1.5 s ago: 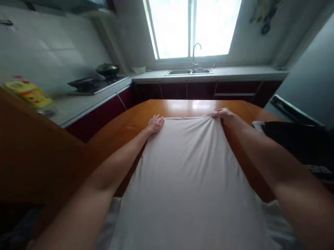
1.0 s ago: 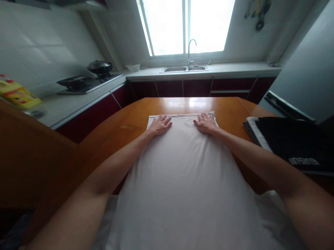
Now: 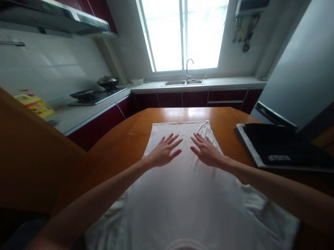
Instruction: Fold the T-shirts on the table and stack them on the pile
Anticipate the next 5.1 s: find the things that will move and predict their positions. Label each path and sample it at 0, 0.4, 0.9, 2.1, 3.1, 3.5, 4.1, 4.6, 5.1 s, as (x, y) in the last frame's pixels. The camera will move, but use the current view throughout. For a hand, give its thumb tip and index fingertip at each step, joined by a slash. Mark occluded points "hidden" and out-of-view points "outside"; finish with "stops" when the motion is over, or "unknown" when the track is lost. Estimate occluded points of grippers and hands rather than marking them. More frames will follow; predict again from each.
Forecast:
white T-shirt: (185, 170) (186, 181) (185, 195) (185, 193) (184, 177) (184, 184) (185, 181) (186, 182) (184, 176)
left hand: (181, 151)/(183, 139) (171, 200)/(176, 179) (165, 241)/(172, 209) outside (93, 216)/(94, 197) (113, 214)/(114, 192) (142, 218)/(144, 215) (136, 239)/(143, 234) (132, 243)/(142, 238)
right hand: (191, 147)/(191, 136) (210, 192)/(204, 173) (220, 234)/(209, 205) outside outside outside outside (171, 229)/(165, 220) (142, 182)/(144, 185)

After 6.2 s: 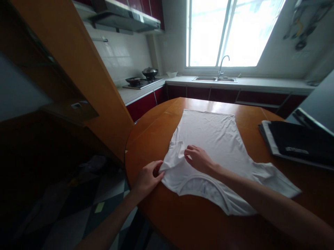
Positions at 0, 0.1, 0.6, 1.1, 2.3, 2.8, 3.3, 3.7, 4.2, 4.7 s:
left hand: (162, 171)/(164, 163) (160, 171)/(163, 161) (165, 166)/(167, 164) (173, 137)/(172, 140) (181, 143)/(181, 140) (175, 144)/(171, 142) (174, 144)/(173, 141) (175, 137)/(172, 141) (176, 137)/(174, 137) (182, 142)/(181, 142)
right hand: (187, 156)/(186, 158) (188, 152)/(187, 155) (185, 158)/(186, 158) (185, 149)/(183, 144) (189, 153)/(186, 153) (187, 156)/(186, 155) (187, 161)/(185, 161) (187, 157)/(183, 159) (185, 158)/(185, 161) (183, 162)/(184, 166)

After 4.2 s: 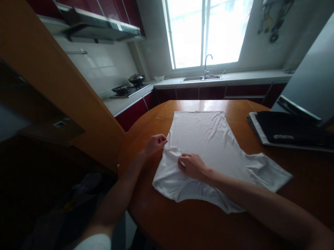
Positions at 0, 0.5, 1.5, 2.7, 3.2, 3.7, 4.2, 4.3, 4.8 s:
white T-shirt: (199, 143) (199, 143) (201, 143) (202, 145) (200, 143) (203, 141) (201, 137) (201, 136) (203, 135)
left hand: (169, 142)/(167, 143) (175, 146)/(175, 146) (170, 163)/(174, 153) (153, 187)/(156, 188) (165, 174)/(170, 161) (202, 171)/(215, 156) (258, 156)/(260, 153) (261, 155)/(262, 153) (264, 154)/(266, 153)
right hand: (180, 162)/(181, 166) (178, 167)/(181, 171) (178, 162)/(173, 153) (173, 214)/(159, 203) (181, 176)/(171, 170) (283, 158)/(281, 160) (282, 172)/(282, 172) (285, 171)/(285, 171) (291, 174)/(290, 166)

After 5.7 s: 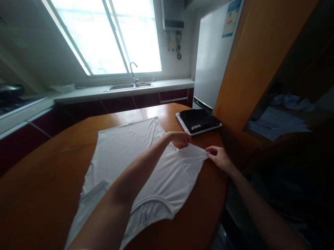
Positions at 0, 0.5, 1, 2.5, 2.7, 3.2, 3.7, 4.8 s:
white T-shirt: (134, 154) (134, 155) (135, 156) (134, 162) (135, 162) (134, 163) (136, 163) (138, 164)
left hand: (186, 147)/(188, 145) (188, 144)/(193, 142) (174, 146)/(178, 147) (162, 180)/(167, 178) (165, 182)/(169, 180) (164, 178)/(167, 178) (161, 171)/(163, 173) (101, 199)/(103, 187)
right hand: (207, 154)/(205, 152) (206, 152)/(206, 149) (183, 160)/(178, 155) (169, 148)/(168, 149) (170, 151)/(172, 152) (169, 152)/(171, 152) (164, 155)/(167, 155) (167, 165)/(168, 151)

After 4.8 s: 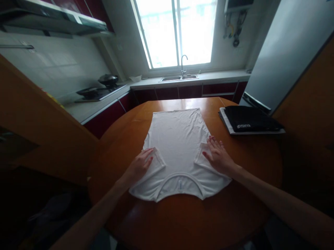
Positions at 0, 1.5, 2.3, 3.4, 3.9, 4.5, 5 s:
left hand: (153, 157)/(154, 150) (164, 160)/(160, 147) (165, 161)/(159, 148) (165, 161)/(160, 149) (165, 161)/(161, 149) (147, 205)/(154, 197) (133, 197)/(152, 186)
right hand: (203, 152)/(206, 141) (196, 152)/(200, 141) (197, 155)/(200, 144) (197, 155)/(200, 144) (197, 155)/(199, 144) (218, 188)/(214, 186) (230, 185)/(217, 182)

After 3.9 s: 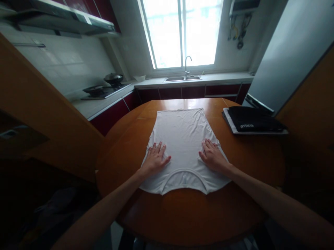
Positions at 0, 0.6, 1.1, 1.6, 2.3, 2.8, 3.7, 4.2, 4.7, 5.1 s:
white T-shirt: (182, 141) (182, 141) (181, 142) (181, 142) (182, 151) (182, 146) (181, 143) stops
left hand: (170, 157)/(165, 146) (153, 196)/(160, 189) (139, 189)/(157, 179) (139, 187)/(143, 188) (130, 203)/(132, 206) (144, 154)/(144, 157) (150, 141)/(149, 142) (151, 140)/(150, 140) (152, 141)/(152, 140) (150, 138)/(150, 138)
right hand: (200, 152)/(202, 142) (221, 183)/(217, 181) (232, 181)/(220, 177) (232, 180)/(227, 180) (243, 191)/(242, 196) (220, 145)/(218, 146) (213, 134)/(213, 135) (211, 134)/(211, 134) (211, 135)/(210, 136) (211, 132)/(210, 133)

